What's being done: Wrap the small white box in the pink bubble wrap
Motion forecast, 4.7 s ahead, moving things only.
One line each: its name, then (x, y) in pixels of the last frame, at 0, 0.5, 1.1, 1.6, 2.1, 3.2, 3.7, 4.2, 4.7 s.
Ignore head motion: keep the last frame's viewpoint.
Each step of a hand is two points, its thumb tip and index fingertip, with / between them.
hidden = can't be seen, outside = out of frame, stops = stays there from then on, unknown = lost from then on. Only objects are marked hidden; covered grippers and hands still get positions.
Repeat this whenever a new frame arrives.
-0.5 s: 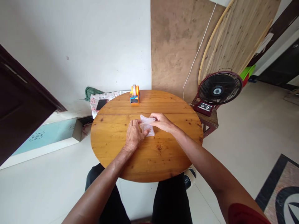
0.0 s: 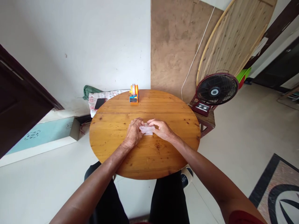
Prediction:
small box in pink bubble wrap: (147, 129) (148, 133) (147, 132) (147, 133) (147, 121) (150, 119) (151, 120) (148, 119) (144, 117)
left hand: (144, 130)/(144, 126) (143, 134)/(146, 130) (143, 138)/(147, 127) (143, 137)/(149, 128) (149, 124)/(148, 121) (152, 122)/(154, 117) (154, 123)/(155, 119) (150, 116)/(151, 116) (144, 111)/(145, 112)
right hand: (151, 128)/(148, 128) (152, 136)/(146, 131) (153, 137)/(147, 130) (153, 135)/(147, 130) (152, 124)/(148, 121) (154, 114)/(153, 112) (155, 113)/(153, 116) (153, 116)/(148, 117) (146, 123)/(142, 115)

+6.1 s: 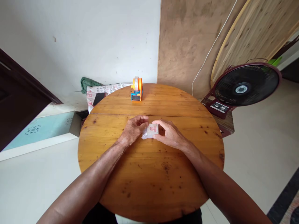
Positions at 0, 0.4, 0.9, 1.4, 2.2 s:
right hand: (155, 135)/(152, 125) (154, 135)/(152, 124) (154, 135)/(151, 127) (160, 131)/(157, 122) (156, 135)/(152, 128)

